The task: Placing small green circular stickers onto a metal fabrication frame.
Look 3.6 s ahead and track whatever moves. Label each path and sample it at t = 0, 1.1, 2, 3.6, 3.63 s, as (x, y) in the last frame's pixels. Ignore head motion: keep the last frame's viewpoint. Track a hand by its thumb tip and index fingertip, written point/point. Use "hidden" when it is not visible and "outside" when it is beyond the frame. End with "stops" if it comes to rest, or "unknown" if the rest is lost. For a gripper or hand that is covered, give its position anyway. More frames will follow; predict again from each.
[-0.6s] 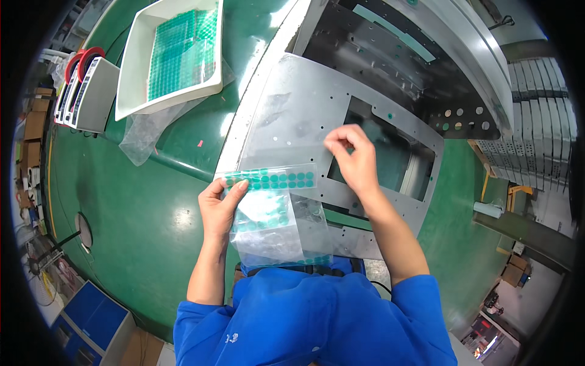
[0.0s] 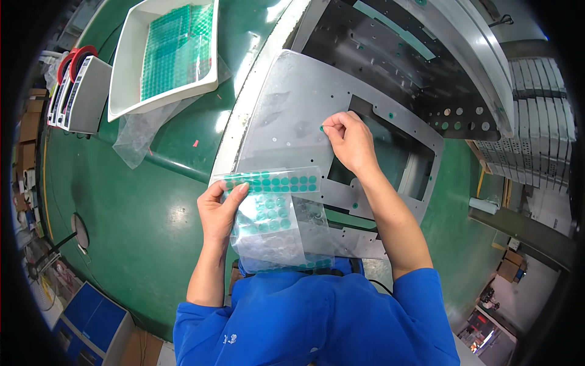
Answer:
green dot sticker sheets with clear plastic bag: hidden (275, 235) (319, 300) (309, 296) (307, 295)
right hand: (328, 129)/(329, 126) (330, 125)/(335, 121) (373, 241)/(374, 239) (374, 225)/(377, 221) (376, 224)/(379, 220)

